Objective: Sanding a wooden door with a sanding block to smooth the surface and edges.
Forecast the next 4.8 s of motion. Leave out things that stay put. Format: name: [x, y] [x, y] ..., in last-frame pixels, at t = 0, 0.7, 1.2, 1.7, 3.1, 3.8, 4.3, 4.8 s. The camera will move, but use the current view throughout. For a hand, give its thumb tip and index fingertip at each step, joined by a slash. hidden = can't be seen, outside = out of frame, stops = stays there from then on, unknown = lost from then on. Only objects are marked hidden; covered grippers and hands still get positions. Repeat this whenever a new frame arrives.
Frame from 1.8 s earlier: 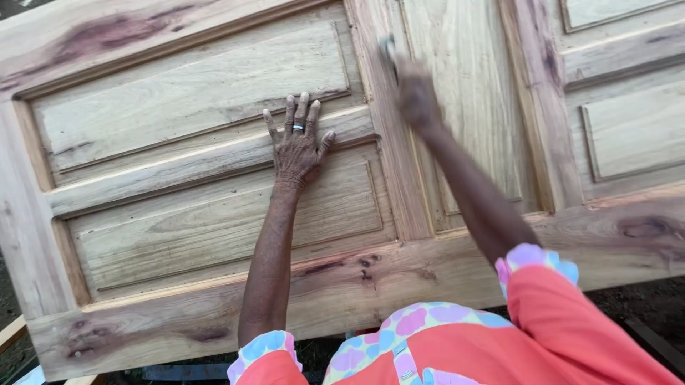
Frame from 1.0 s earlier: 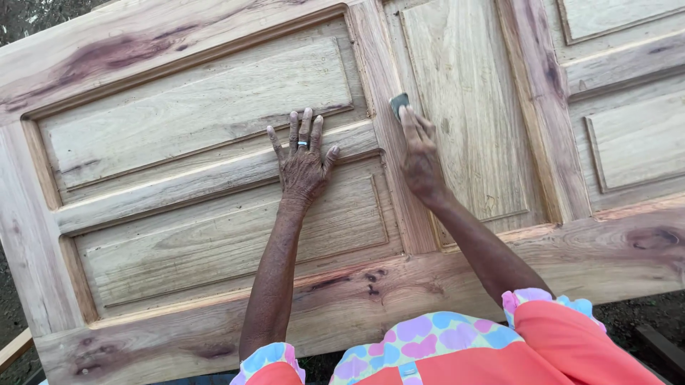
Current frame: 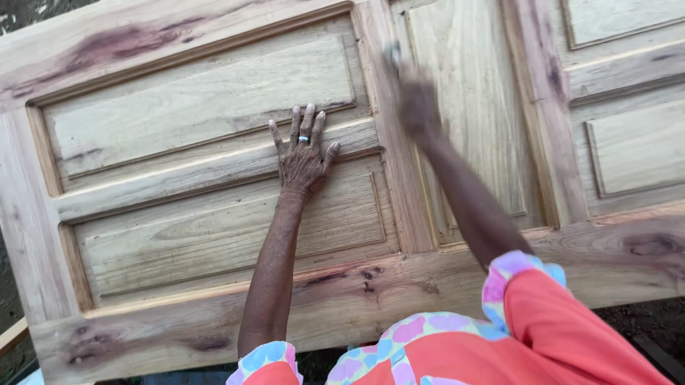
dark folded sandpaper block: [392, 56] [409, 130] [391, 46] [375, 7] [383, 36] [411, 148] [413, 152] [413, 158]
right hand: [410, 74]/[399, 75] [415, 153]/[415, 129] [400, 65]/[397, 40] [379, 23]/outside [393, 50]/[389, 36] [427, 169]/[419, 148] [425, 187]/[420, 157] [403, 88]/[397, 72]

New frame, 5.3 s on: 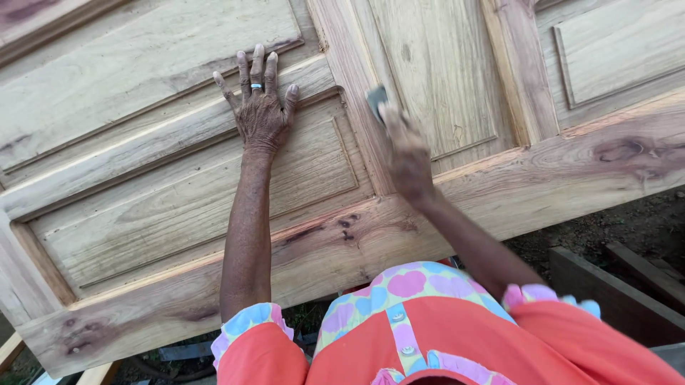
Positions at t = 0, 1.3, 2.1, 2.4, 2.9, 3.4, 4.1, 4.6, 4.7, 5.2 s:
dark folded sandpaper block: [378, 103] hidden [543, 224] [524, 226] [410, 119] [400, 115] [415, 145] [382, 44] [384, 39] [404, 132]
left hand: [297, 85]/[272, 52] [290, 85]/[264, 51] [384, 139]/[398, 118] [363, 47]/[369, 31] [384, 137]/[392, 115] [290, 213]/[286, 198] [264, 236]/[254, 223] stops
right hand: [392, 129]/[390, 102] outside/[338, 0] [559, 241]/[562, 215] [531, 234]/[539, 226] [409, 124]/[423, 116] [398, 123]/[406, 110] [413, 153]/[414, 151] [381, 47]/[384, 43] [383, 48]/[385, 47] [401, 135]/[403, 126]

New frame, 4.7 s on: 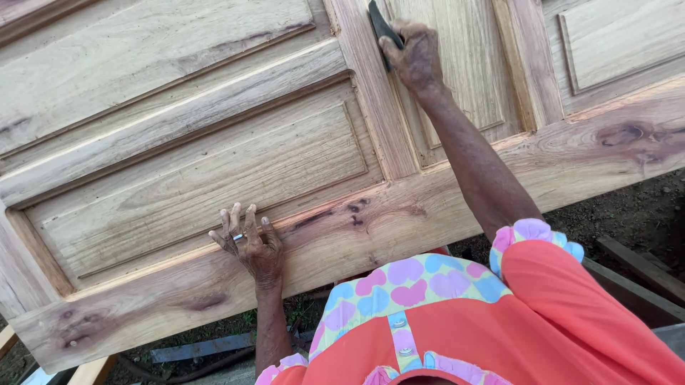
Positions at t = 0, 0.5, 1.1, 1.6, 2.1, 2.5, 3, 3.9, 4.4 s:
dark folded sandpaper block: [383, 27] [402, 116] [393, 76] [387, 54] [399, 88] [384, 46] [365, 10] outside outside
left hand: [264, 218]/[252, 207] [263, 216]/[251, 204] [265, 218]/[251, 208] [263, 214]/[249, 203] [263, 217]/[247, 205] [264, 215]/[248, 203] [259, 221]/[243, 210] [259, 220]/[238, 207] [259, 218]/[238, 205]
right hand: [382, 35]/[384, 35] [399, 119]/[401, 111] [391, 82]/[394, 85] [384, 55]/[387, 52] [397, 93]/[399, 91] [382, 50]/[384, 45] unknown

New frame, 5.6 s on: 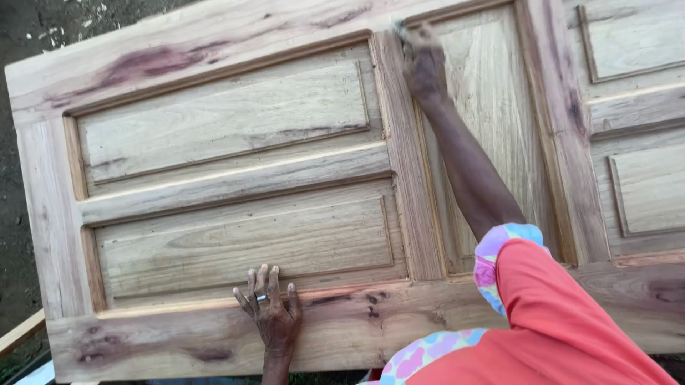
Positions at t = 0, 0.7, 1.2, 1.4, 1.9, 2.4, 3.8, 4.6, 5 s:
dark folded sandpaper block: [400, 32] [403, 35] [398, 19] [404, 33] [397, 16] [404, 28] [528, 206] [543, 204] [546, 207]
left hand: [291, 284]/[274, 267] [290, 284]/[273, 267] [290, 283]/[273, 266] [290, 284]/[273, 268] [290, 282]/[272, 266] [290, 282]/[272, 266] [423, 56]/[416, 16] [409, 19]/[391, 1] [398, 16]/[385, 3]
right hand: [409, 41]/[405, 42] [410, 42]/[406, 47] [411, 35]/[407, 43] [407, 41]/[402, 41] [406, 29]/[404, 34] [411, 29]/[409, 32] [530, 213]/[524, 210] [541, 210]/[538, 210] [544, 215]/[539, 208]

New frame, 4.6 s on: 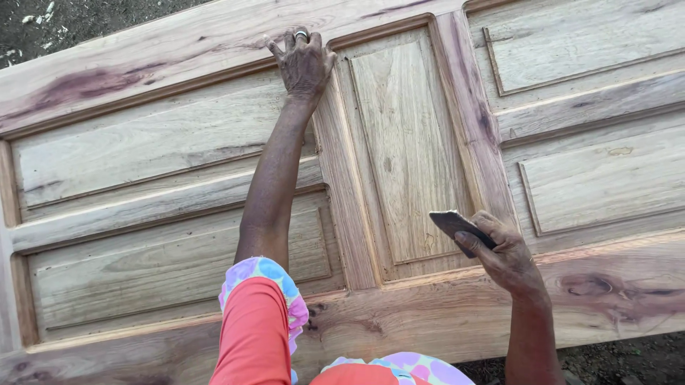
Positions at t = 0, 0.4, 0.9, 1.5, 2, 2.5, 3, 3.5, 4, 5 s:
dark folded sandpaper block: [460, 230] [463, 233] [456, 239] [467, 245] [464, 245] [464, 241] [377, 166] [365, 155] [358, 80] [362, 224]
left hand: [337, 56]/[319, 39] [327, 53]/[314, 41] [341, 108]/[332, 77] [355, 199]/[347, 193] [383, 275]/[381, 238] [362, 165]/[360, 137] [305, 173]/[283, 142] [233, 363]/[205, 354] [236, 363]/[214, 351] [232, 356]/[209, 346]
right hand: [458, 236]/[458, 235] [461, 241]/[458, 233] [456, 244]/[456, 242] [465, 252]/[465, 247] [463, 252]/[465, 250] [463, 246]/[463, 241] [388, 181]/[378, 165] [376, 167]/[369, 161] [364, 93]/[365, 97] [369, 83]/[365, 85]

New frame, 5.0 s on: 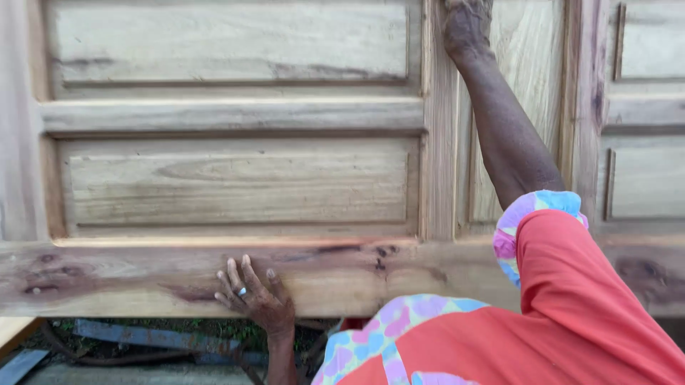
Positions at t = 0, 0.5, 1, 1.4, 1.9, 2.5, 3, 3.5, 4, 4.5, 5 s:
dark folded sandpaper block: [428, 166] [415, 249] [427, 275] [437, 296] [428, 135] [433, 275] [358, 241] [316, 257] [296, 238] [370, 254] [394, 245]
left hand: [271, 271]/[245, 258] [262, 263]/[238, 251] [239, 262]/[204, 249] [189, 255]/[152, 245] [182, 262]/[147, 253] [174, 262]/[144, 251] [166, 268]/[143, 246] [61, 254]/[37, 245] [54, 257]/[39, 248] [51, 255]/[39, 246] [87, 249]/[74, 233]
right hand: [456, 14]/[448, 15] [428, 268]/[423, 241] unknown

